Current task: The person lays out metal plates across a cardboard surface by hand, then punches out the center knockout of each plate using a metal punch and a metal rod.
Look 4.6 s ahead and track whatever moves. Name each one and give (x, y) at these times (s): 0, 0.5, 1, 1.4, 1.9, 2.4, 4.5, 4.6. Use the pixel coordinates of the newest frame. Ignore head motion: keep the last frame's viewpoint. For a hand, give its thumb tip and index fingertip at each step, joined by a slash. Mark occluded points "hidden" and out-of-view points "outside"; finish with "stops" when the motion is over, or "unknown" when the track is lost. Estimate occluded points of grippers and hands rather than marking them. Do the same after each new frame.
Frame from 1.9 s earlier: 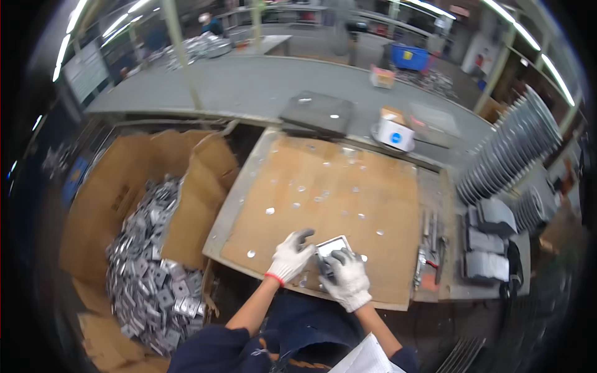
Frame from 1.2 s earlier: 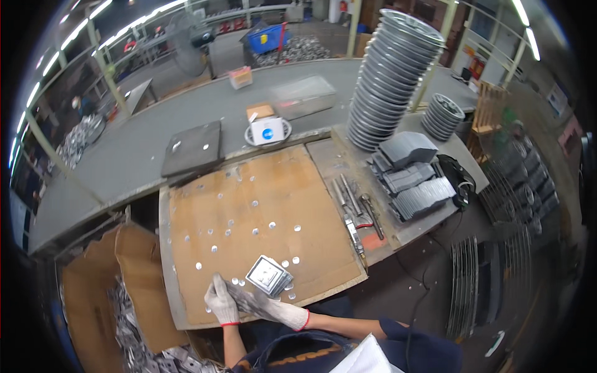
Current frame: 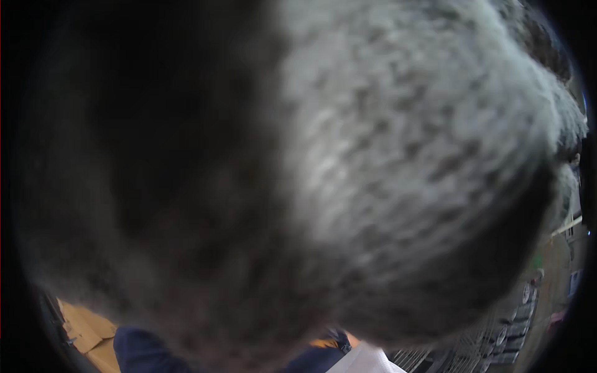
left hand: (233, 73)/(318, 97) (151, 73)/(244, 75) (188, 129)/(278, 147) (253, 182)/(324, 204) (289, 214)/(337, 232) (316, 189)/(345, 210) (256, 252)/(244, 234) (253, 256)/(242, 237)
right hand: (293, 309)/(289, 297) (289, 283)/(289, 275) (288, 288)/(277, 278) (333, 269)/(306, 256) (334, 257)/(314, 250) (346, 245)/(327, 232) (272, 303)/(272, 300) (272, 302)/(272, 299)

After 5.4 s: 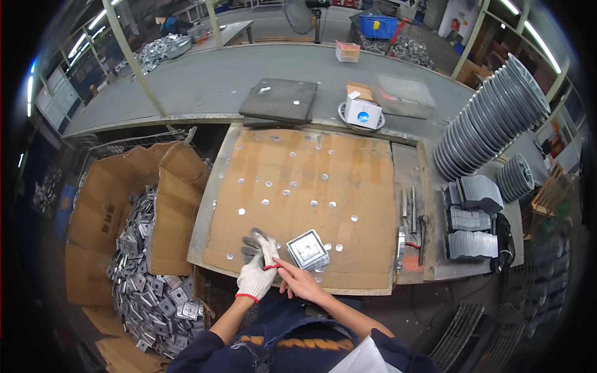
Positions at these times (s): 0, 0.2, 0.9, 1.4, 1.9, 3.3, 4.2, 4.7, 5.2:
stack of square metal plates: hidden hidden hidden hidden hidden hidden hidden (497, 194) (518, 194)
left hand: (276, 262)/(268, 254) (275, 259)/(269, 258) (249, 290)/(247, 295) (237, 292)/(232, 295) (244, 296)/(238, 296) (377, 340)/(371, 332) (248, 251)/(246, 243) (259, 252)/(256, 245) (258, 255)/(252, 245)
right hand: (280, 270)/(277, 259) (280, 271)/(273, 266) (254, 259)/(253, 273) (222, 278)/(213, 284) (216, 296)/(207, 299) (440, 307)/(430, 275) (505, 194)/(509, 199) (499, 195)/(504, 194) (512, 199)/(528, 205)

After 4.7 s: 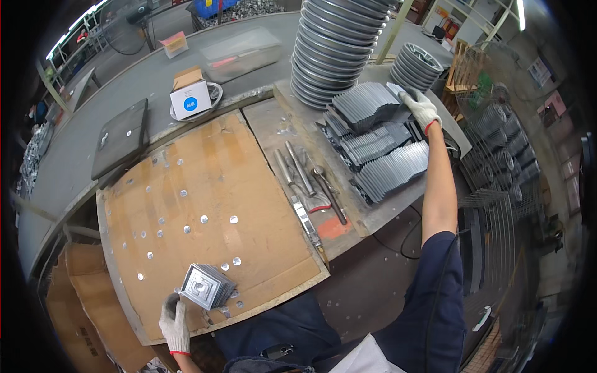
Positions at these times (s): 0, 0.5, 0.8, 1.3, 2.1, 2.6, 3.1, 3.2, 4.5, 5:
stack of square metal plates: (205, 286) (205, 286) (205, 286) (205, 286) (219, 293) (219, 299) (226, 294) (225, 293) (143, 229) (143, 233)
stack of square metal plates: (398, 93) (426, 82) (407, 94) (260, 266) (262, 269) (255, 271) (257, 274) (257, 275) (212, 194) (219, 192)
left hand: (180, 305)/(175, 298) (175, 312)/(168, 304) (175, 310)/(167, 301) (167, 273)/(177, 269) (185, 281)/(199, 280) (227, 308)/(211, 270) (232, 308)/(218, 271) (233, 308)/(215, 271) (154, 243)/(145, 206) (154, 249)/(145, 212)
right hand: (400, 94)/(407, 90) (420, 90)/(444, 88) (382, 129)/(408, 106) (281, 289)/(264, 275) (273, 286)/(274, 242) (269, 284)/(244, 249) (270, 283)/(244, 254) (269, 283)/(244, 254) (225, 210)/(202, 178) (232, 209)/(211, 174)

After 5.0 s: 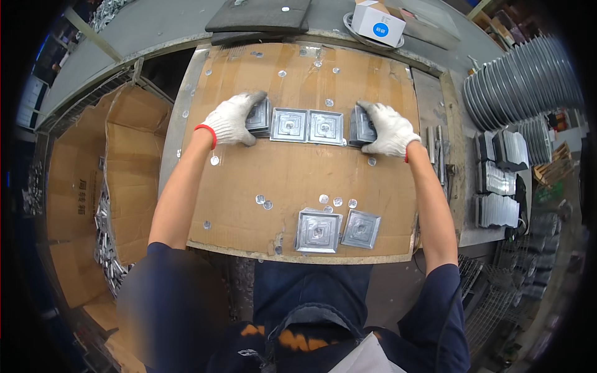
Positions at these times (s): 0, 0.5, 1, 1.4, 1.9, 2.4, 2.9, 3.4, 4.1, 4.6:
stack of square metal plates: (257, 115) (214, 125) (286, 163) (284, 166) (238, 167) (230, 162) (199, 172) (329, 232) (267, 225) (282, 219)
stack of square metal plates: (363, 125) (396, 134) (326, 166) (352, 166) (368, 168) (398, 176) (399, 172) (364, 226) (321, 227) (310, 221)
left hand: (251, 139)/(262, 95) (210, 150)/(215, 104) (279, 188)/(291, 138) (274, 186)/(289, 140) (236, 194)/(242, 143) (234, 180)/(231, 138) (208, 194)/(196, 147) (322, 245)/(340, 203) (262, 240)/(271, 192) (275, 235)/(287, 191)
right hand: (367, 149)/(364, 103) (397, 158)/(399, 113) (329, 194)/(323, 141) (350, 196)/(349, 141) (366, 197)/(369, 145) (394, 204)/(403, 155) (399, 194)/(404, 150) (362, 247)/(367, 202) (322, 244)/(327, 200) (311, 239)/(311, 195)

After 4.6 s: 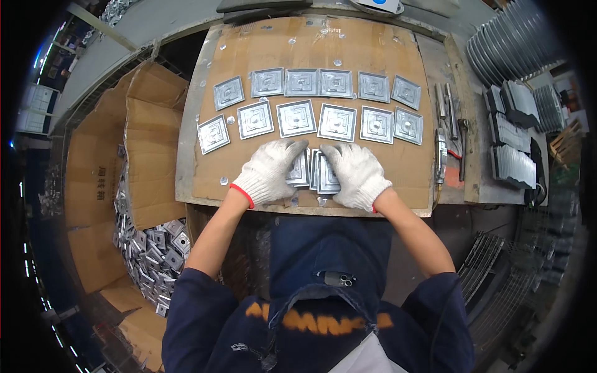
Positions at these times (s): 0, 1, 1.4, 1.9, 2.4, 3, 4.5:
stack of square metal plates: (298, 168) (264, 164) (227, 168) (194, 171) (231, 62) (236, 65) hidden
stack of square metal plates: (326, 173) (386, 167) (419, 170) (418, 168) (326, 69) (267, 51) (401, 53)
left hand: (292, 189)/(302, 144) (259, 184)/(265, 142) (226, 185)/(225, 145) (212, 192)/(193, 154) (238, 81)/(229, 49) (243, 60)/(231, 47) (359, 73)/(347, 57)
right hand: (328, 191)/(326, 146) (386, 186)/(386, 144) (419, 189)/(420, 147) (417, 191)/(423, 144) (327, 94)/(328, 49) (273, 68)/(267, 35) (399, 75)/(401, 40)

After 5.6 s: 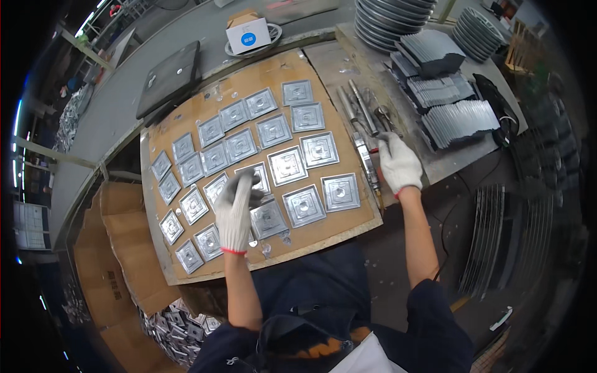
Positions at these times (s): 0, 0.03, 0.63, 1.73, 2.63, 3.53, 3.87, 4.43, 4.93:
short metal punch: (346, 104) (346, 104) (342, 96) (278, 180) (328, 183) (338, 184) (342, 185) (341, 185) (351, 181)
long metal rod: (363, 107) (363, 107) (361, 104) (389, 142) (381, 146) (379, 143) (386, 149) (356, 196) (375, 213)
left hand: (247, 177)/(249, 171) (255, 163)/(258, 159) (356, 108)/(336, 110) (290, 183)/(294, 180) (342, 192)/(335, 180) (345, 195)/(340, 180) (350, 193)/(342, 176) (354, 197)/(345, 183) (355, 191)/(348, 173)
right hand: (381, 138)/(383, 132) (381, 136)/(384, 129) (361, 125)/(371, 116) (389, 166)/(392, 158) (381, 166)/(388, 155) (381, 164)/(387, 155) (387, 173)/(389, 167) (372, 224)/(382, 217) (378, 239)/(387, 233)

